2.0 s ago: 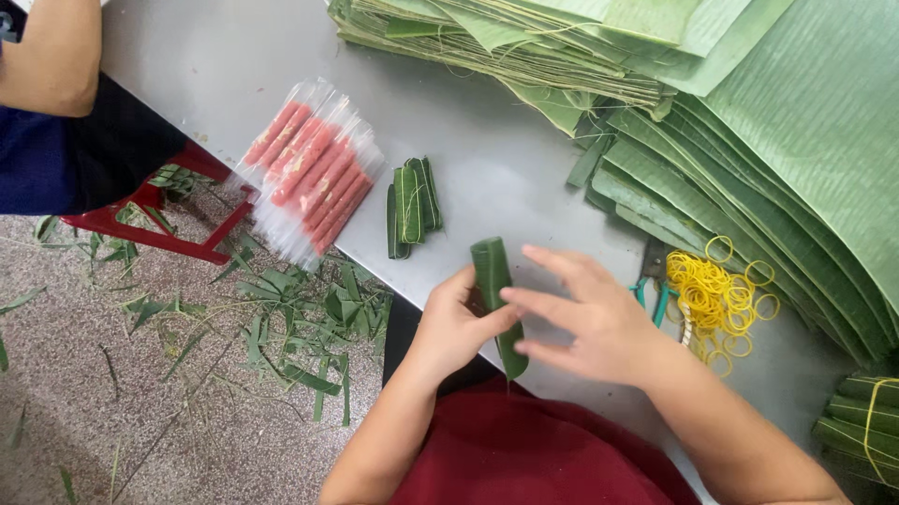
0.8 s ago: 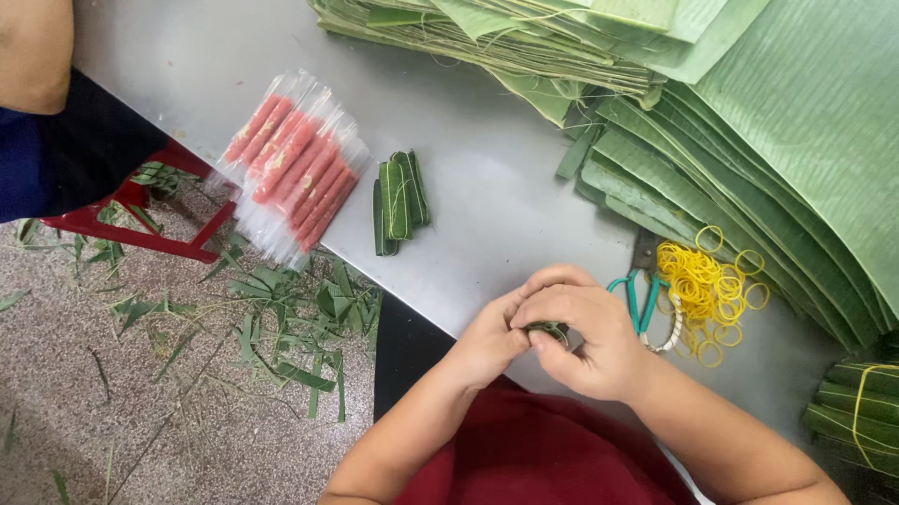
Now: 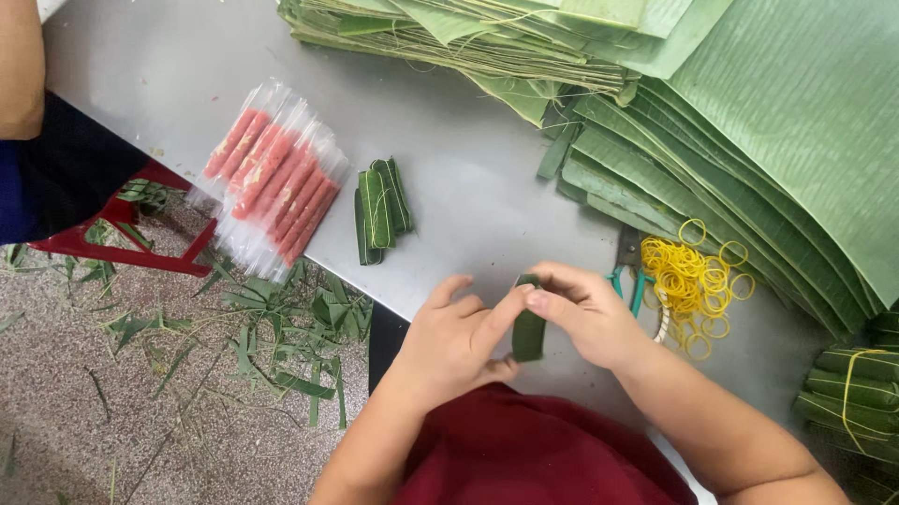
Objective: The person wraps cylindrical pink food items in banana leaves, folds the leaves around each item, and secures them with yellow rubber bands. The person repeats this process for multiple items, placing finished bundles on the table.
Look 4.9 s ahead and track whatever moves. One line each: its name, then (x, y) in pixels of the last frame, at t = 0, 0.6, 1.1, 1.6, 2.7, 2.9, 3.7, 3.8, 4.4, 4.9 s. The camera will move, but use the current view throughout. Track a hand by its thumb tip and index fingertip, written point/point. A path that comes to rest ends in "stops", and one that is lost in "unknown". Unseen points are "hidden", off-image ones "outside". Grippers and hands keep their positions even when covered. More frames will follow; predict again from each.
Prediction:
banana leaf bundle: (528, 320) (556, 339) (539, 336) (505, 299) (491, 296) (508, 307) (334, 238) (336, 223) stops
large green banana leaf: (801, 119) (801, 119) (801, 119) (801, 119) (801, 119) (801, 119) (801, 119) (801, 119) (851, 159) (640, 177)
yellow rubber band: hidden hidden (602, 266) (508, 299) (494, 299) (498, 308) hidden hidden hidden hidden
left hand: (514, 357)/(523, 283) (565, 378)/(529, 291) (542, 393)/(522, 282) (515, 348)/(477, 256) (515, 337)/(455, 250) (528, 352)/(487, 250) (353, 284)/(322, 225) (354, 277)/(329, 222) (414, 263)/(402, 220) (472, 220)/(474, 186)
right hand: (532, 297)/(514, 292) (600, 288)/(585, 267) (623, 279)/(627, 268) (535, 342)/(533, 345) (522, 333)/(494, 307) (530, 334)/(504, 289) (677, 123)/(687, 107) (688, 114)/(707, 93) (794, 153)/(797, 154) (515, 320)/(498, 334)

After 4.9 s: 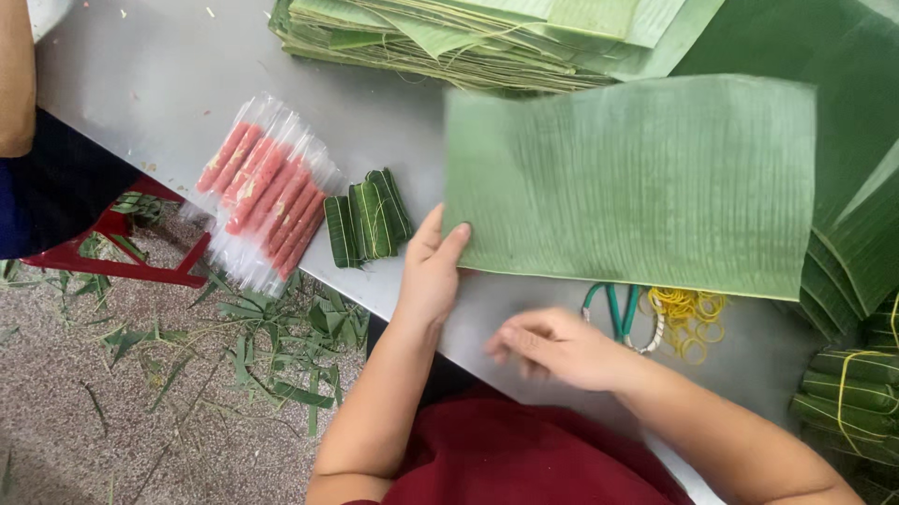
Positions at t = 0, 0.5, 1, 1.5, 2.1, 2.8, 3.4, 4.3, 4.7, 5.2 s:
large green banana leaf: (629, 185) (608, 192) (567, 208) (541, 209) (503, 245) (488, 244) (374, 230) (234, 256) (496, 264) (480, 238)
left hand: (467, 228)/(469, 194) (437, 300)/(457, 290) (372, 270)/(410, 242) (424, 255)/(432, 232) (451, 269)/(453, 244) (428, 255)/(425, 231) (347, 252)/(370, 227) (258, 257)/(295, 241) (490, 268)/(439, 214) (348, 259)/(372, 239)
right hand: (511, 327)/(495, 340) (615, 240)/(593, 214) (563, 283)/(567, 242) (576, 272)/(556, 271) (508, 343)/(504, 303) (558, 298)/(550, 284) (615, 353)/(575, 288) (772, 257)/(735, 312) (701, 298)/(690, 333) (686, 207)/(668, 227)

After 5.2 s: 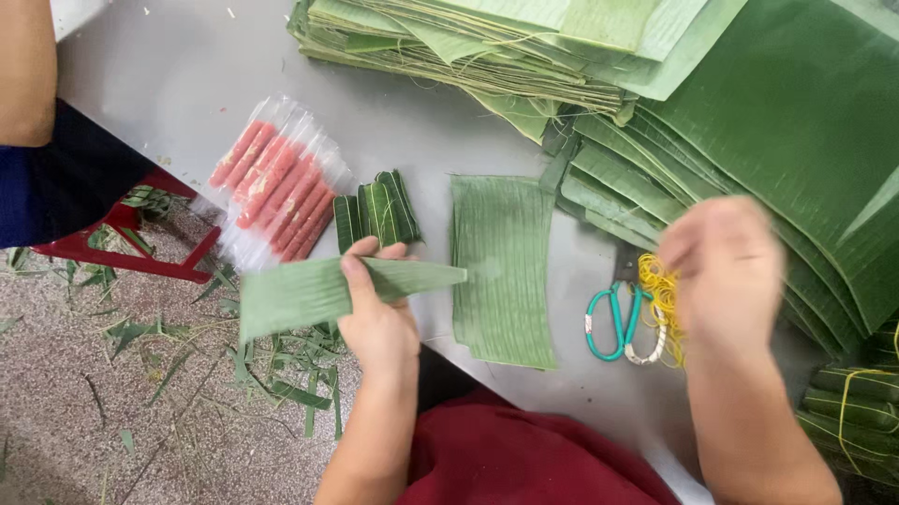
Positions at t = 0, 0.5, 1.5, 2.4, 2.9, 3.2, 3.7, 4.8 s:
narrow tapered leaf strip: (337, 288) (417, 261) (514, 360) hidden hidden hidden hidden hidden
small yellow-green leaf piece: (607, 21) (607, 21) (474, 248) (489, 317) (511, 330) (500, 285) (502, 283) (506, 279)
left hand: (361, 258)/(385, 239) (454, 275)/(463, 250) (461, 254)/(472, 237) (481, 295)/(498, 284) (508, 337)/(507, 321) (286, 185)/(267, 164) (324, 191)/(308, 185) (476, 308)/(472, 307)
right hand: (703, 220)/(684, 240) (500, 154)/(498, 113) (590, 352)/(585, 286) (503, 367)/(490, 324) (514, 323)/(510, 294) (500, 329)/(471, 301) (491, 343)/(481, 307) (538, 300)/(555, 309)

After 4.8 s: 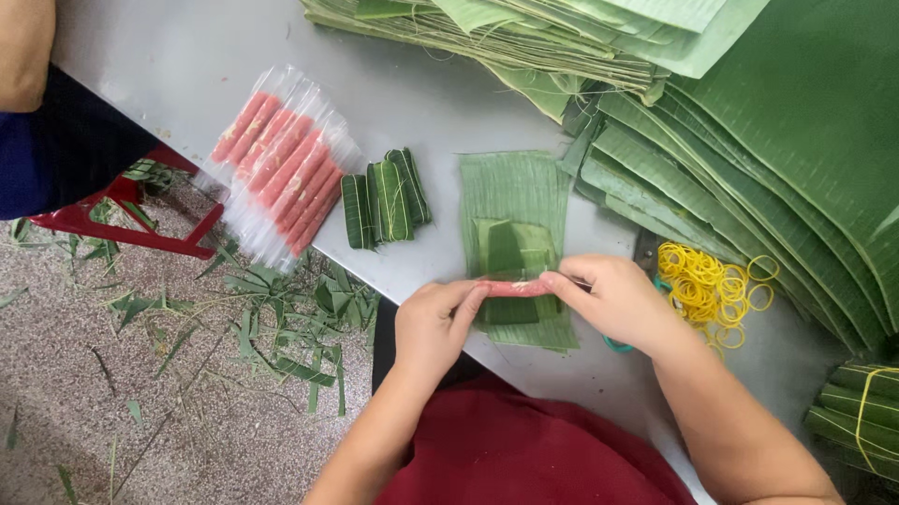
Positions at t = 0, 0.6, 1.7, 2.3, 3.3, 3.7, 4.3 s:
banana leaf bundle: hidden hidden hidden hidden (511, 210) (515, 285) (504, 280)
left hand: (483, 292)/(479, 291) (503, 321)/(505, 287) (514, 342)/(514, 329) (518, 279)/(512, 267) (509, 232)/(505, 190) (526, 296)/(519, 246) (526, 302)/(515, 259)
right hand: (547, 284)/(564, 294) (535, 321)/(529, 289) (540, 302)/(530, 275) (532, 306)/(526, 275) (531, 236)/(524, 198) (558, 279)/(533, 232) (525, 344)/(508, 292)

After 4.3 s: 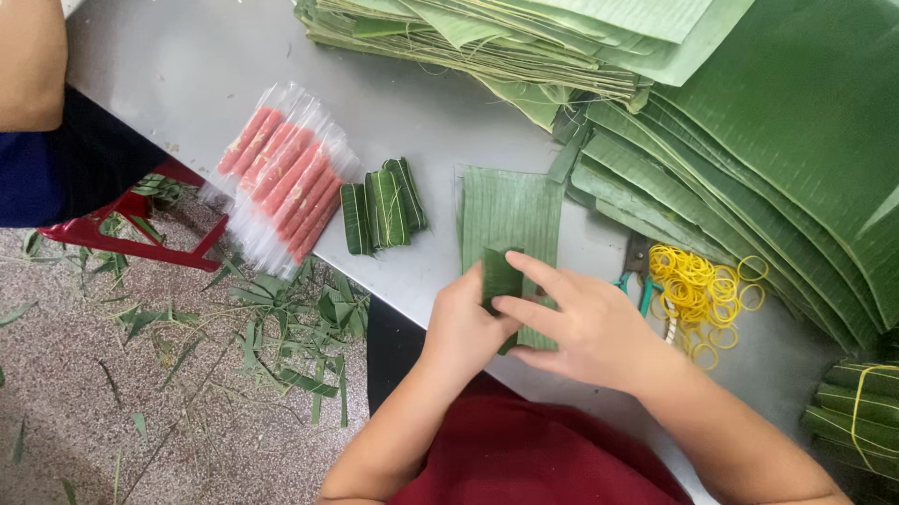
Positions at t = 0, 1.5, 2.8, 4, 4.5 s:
banana leaf bundle: (501, 288) (546, 332) (558, 333) (492, 289) (503, 290)
yellow rubber band: hidden hidden (755, 265) (508, 298) (513, 298)
left hand: (523, 309)/(512, 267) (529, 321)/(571, 331) (580, 384)/(545, 280) (526, 342)/(487, 242) (517, 338)/(487, 241)
right hand: (523, 350)/(505, 299) (516, 354)/(518, 312) (764, 277)/(770, 264) (544, 362)/(551, 360) (553, 360)/(548, 356)

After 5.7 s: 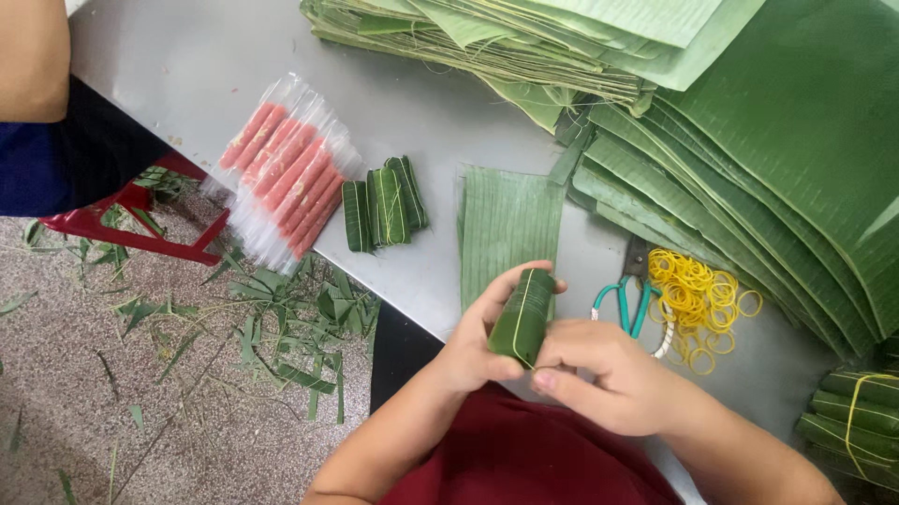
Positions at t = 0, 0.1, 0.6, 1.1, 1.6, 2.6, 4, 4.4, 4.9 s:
banana leaf bundle: (523, 317) (514, 313) (478, 359) (536, 299) (523, 370) (362, 214) stops
yellow rubber band: (521, 317) (511, 311) (508, 349) (528, 309) (520, 365) hidden hidden hidden hidden
large pale banana leaf: (643, 18) (643, 18) (643, 18) (643, 18) (643, 18) (692, 49) (579, 148) (552, 158) (621, 60)
left hand: (515, 370)/(538, 265) (517, 365)/(533, 265) (487, 347)/(421, 316) (563, 351)/(503, 254) (509, 436)/(538, 307) (443, 248)/(455, 209) (440, 206)/(467, 187) (476, 225)/(494, 204) (171, 349)/(143, 320)
right hand: (542, 379)/(548, 383) (531, 378)/(535, 372) (615, 316)/(559, 300) (566, 359)/(538, 315) (571, 316)/(544, 313) (871, 122)/(858, 129) (556, 277)/(551, 238) (635, 204)/(620, 205) (629, 111)/(610, 129)

